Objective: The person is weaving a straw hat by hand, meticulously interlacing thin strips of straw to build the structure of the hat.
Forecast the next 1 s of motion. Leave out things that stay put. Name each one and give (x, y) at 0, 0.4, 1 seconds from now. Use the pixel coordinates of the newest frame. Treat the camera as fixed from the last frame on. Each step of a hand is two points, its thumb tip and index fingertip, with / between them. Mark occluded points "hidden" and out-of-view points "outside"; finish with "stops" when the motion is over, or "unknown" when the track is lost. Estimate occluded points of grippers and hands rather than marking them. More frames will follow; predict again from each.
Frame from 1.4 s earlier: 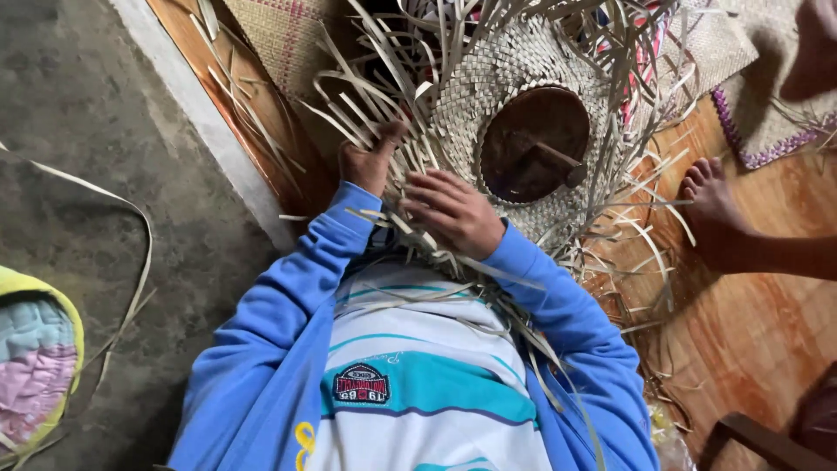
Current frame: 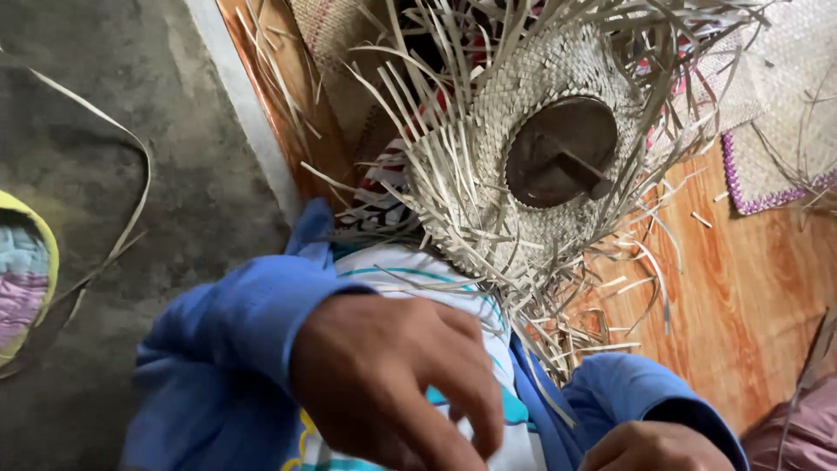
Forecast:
thin straw strip: (547, 390) (553, 385) (487, 297)
left hand: (448, 452)/outside (510, 344)/(553, 328) (458, 256)/(466, 247)
right hand: (540, 396)/(528, 404) (551, 375)/(532, 394) (504, 339)/(510, 344)

